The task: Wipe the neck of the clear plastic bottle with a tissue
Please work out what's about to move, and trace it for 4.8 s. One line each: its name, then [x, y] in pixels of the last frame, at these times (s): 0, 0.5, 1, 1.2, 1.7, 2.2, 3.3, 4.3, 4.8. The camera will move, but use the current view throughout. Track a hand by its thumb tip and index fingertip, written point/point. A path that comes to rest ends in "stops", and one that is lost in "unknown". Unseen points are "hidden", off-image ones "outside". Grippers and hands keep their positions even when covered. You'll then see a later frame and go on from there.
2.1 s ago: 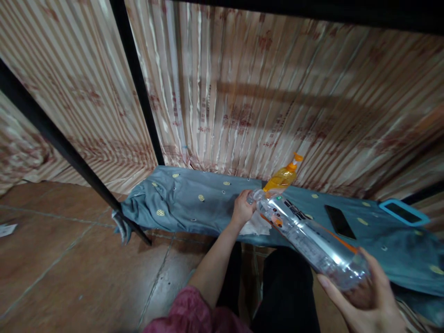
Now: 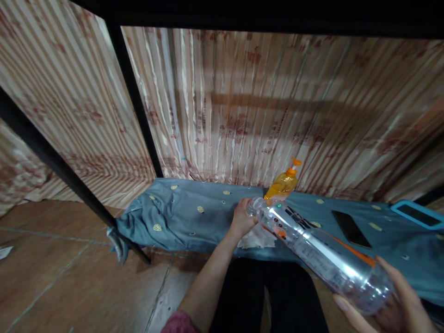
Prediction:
clear plastic bottle with silver and orange label: hidden [321, 253] [319, 249] [321, 248] [323, 247] [324, 247] [317, 243] stops

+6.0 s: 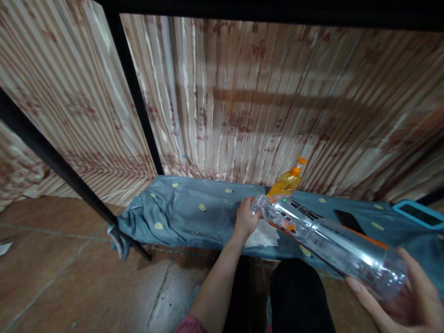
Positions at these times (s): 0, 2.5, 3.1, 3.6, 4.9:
right hand: [344, 278]/[397, 251] [341, 282]/[392, 255] [342, 279]/[394, 252] [344, 277]/[390, 247] [348, 276]/[391, 243]

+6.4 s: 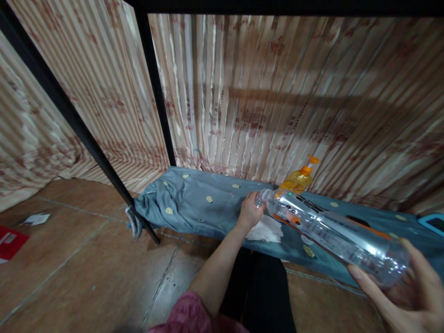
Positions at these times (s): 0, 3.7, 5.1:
right hand: [348, 272]/[402, 241] [339, 272]/[400, 242] [338, 269]/[400, 240]

